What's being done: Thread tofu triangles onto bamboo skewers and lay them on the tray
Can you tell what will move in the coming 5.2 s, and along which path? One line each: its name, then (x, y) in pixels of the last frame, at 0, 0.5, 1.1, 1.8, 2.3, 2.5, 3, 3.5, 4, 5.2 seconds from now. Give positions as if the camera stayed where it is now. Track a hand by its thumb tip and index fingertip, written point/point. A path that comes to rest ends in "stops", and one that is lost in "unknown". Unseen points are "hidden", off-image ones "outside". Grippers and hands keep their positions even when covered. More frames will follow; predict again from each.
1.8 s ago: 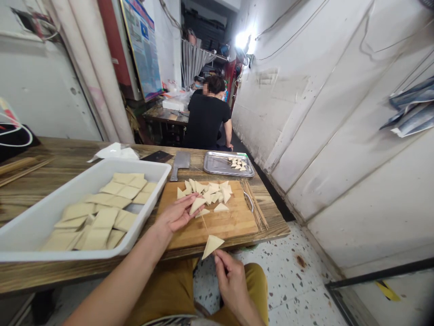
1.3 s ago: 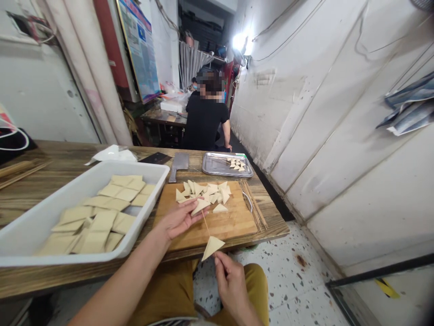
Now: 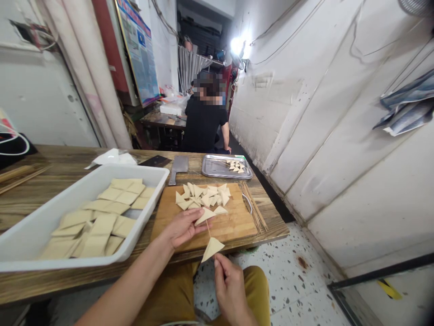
bamboo skewer with tofu: (212, 244) (214, 237) (222, 234) (213, 241) (204, 249) (205, 248) (206, 246) stops
tofu triangle: (205, 216) (212, 223) (220, 221) (210, 229) (200, 236) (201, 236) (202, 234) (203, 232) stops
tofu triangle: (200, 215) (200, 215) (201, 216) (194, 207) (195, 209) (194, 208) (195, 208) (196, 207) (199, 207) (201, 211)
left hand: (204, 212)/(208, 209) (211, 221)/(216, 218) (201, 218)/(201, 213) (199, 207)/(196, 208) (194, 208)/(193, 204) (191, 206)/(193, 203) (190, 205)/(194, 201) (193, 206)/(195, 202) (195, 207)/(195, 206) (199, 210)/(197, 209)
right hand: (217, 262)/(207, 263) (219, 254)/(211, 249) (228, 249)/(221, 245) (220, 259)/(211, 256) (212, 266)/(202, 271) (212, 265)/(204, 271) (213, 264)/(204, 265) (214, 261)/(204, 267) (214, 261)/(205, 263) (212, 263)/(203, 257)

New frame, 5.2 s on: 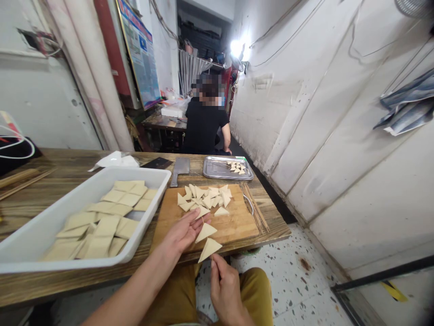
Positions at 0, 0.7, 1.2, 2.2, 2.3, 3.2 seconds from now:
bamboo skewer with tofu: (209, 244) (209, 243) (210, 243) (217, 232) stops
tofu triangle: (205, 232) (206, 230) (207, 229) (214, 220) stops
tofu triangle: (203, 212) (204, 213) (205, 215) (212, 210) stops
left hand: (201, 212)/(198, 210) (202, 213)/(201, 210) (203, 216)/(203, 213) (222, 235)/(221, 236) (222, 235)/(221, 235) (226, 238)/(225, 237)
right hand: (215, 264)/(205, 258) (214, 261)/(205, 258) (215, 259)/(206, 256) (219, 254)/(211, 244) stops

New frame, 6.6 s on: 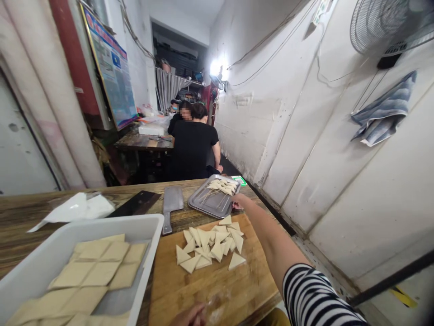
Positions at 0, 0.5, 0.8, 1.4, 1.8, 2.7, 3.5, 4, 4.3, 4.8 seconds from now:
tofu triangle: hidden hidden hidden hidden hidden (219, 265) (217, 268) (230, 271) (227, 273) (231, 275)

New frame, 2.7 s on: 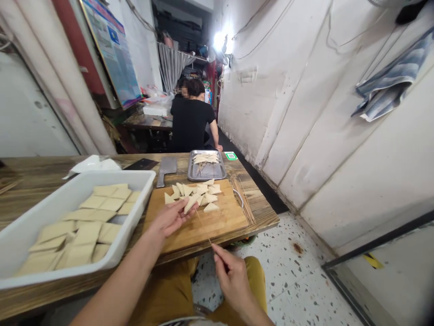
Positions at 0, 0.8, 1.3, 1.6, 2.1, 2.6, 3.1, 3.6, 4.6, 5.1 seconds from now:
bamboo skewer: (208, 238) (205, 237) (207, 238) (205, 238) (206, 236) (207, 236) (206, 236) (210, 235) (226, 233) (228, 236)
tofu triangle: (191, 203) (189, 204) (198, 206) (196, 207) (197, 207) (200, 209) (201, 213) (208, 219) (225, 228) (227, 231)
left hand: (189, 201)/(192, 199) (189, 201)/(191, 200) (196, 203)/(200, 203) (195, 203)/(199, 201) (198, 203)/(200, 202) (199, 207)/(200, 206) (200, 209)/(201, 208) (208, 215)/(209, 214) (215, 208)/(207, 207) (215, 210)/(215, 205)
right hand: (217, 258)/(209, 245) (215, 257)/(206, 245) (208, 250)/(204, 237) (209, 251)/(202, 237) (209, 249)/(203, 238) (210, 249)/(203, 238) (209, 247)/(202, 240) (212, 238)/(204, 245) (228, 240)/(221, 245) (230, 243)/(222, 247)

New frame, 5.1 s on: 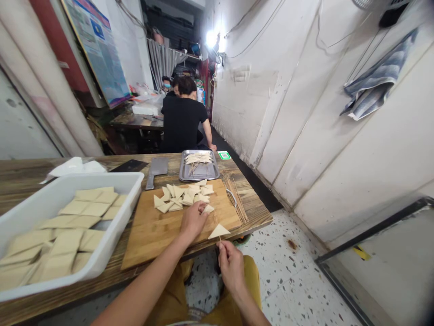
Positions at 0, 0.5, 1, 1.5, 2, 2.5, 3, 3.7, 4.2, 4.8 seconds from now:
bamboo skewer: (220, 236) (206, 239) (205, 239) (206, 239) (207, 238) (207, 237) (209, 234) (222, 231) (217, 233) (204, 236)
tofu triangle: (219, 232) (205, 235) (203, 235) (205, 233) (205, 232) (205, 232) (207, 227) (222, 226) (217, 229) (203, 231)
tofu triangle: (208, 209) (194, 207) (193, 208) (196, 210) (199, 211) (200, 215) (202, 216) (218, 215) (213, 217) (198, 219)
left hand: (208, 211)/(207, 206) (193, 206)/(192, 205) (192, 207)/(191, 205) (194, 210)/(195, 208) (196, 210)/(198, 209) (198, 212)/(199, 210) (201, 211)/(202, 211) (199, 203)/(197, 203) (193, 199)/(194, 199) (183, 202)/(183, 202)
right hand: (222, 244)/(215, 248) (210, 249)/(202, 253) (208, 248)/(200, 253) (209, 247)/(201, 250) (209, 247)/(200, 252) (210, 246)/(200, 253) (211, 241)/(203, 248) (224, 239)/(217, 244) (219, 241)/(212, 247) (206, 245)/(199, 251)

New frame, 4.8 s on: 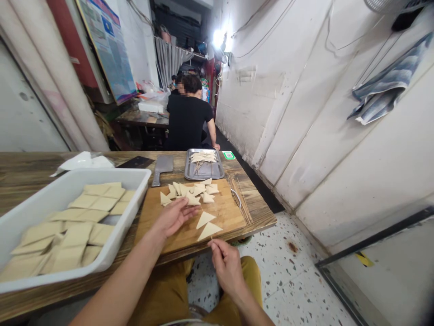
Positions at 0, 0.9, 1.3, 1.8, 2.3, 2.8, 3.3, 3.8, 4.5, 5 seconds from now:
tofu triangle: (193, 200) (197, 202) (198, 203) (199, 205) (199, 206) (198, 202) (198, 206) (201, 201) (202, 204) (199, 207)
left hand: (189, 201)/(190, 200) (193, 205)/(193, 200) (193, 206)/(194, 202) (194, 208)/(194, 203) (196, 205)/(197, 203) (196, 205)/(197, 203) (197, 206)/(194, 206) (201, 210)/(205, 210) (212, 222)/(212, 225) (206, 214)/(208, 215)

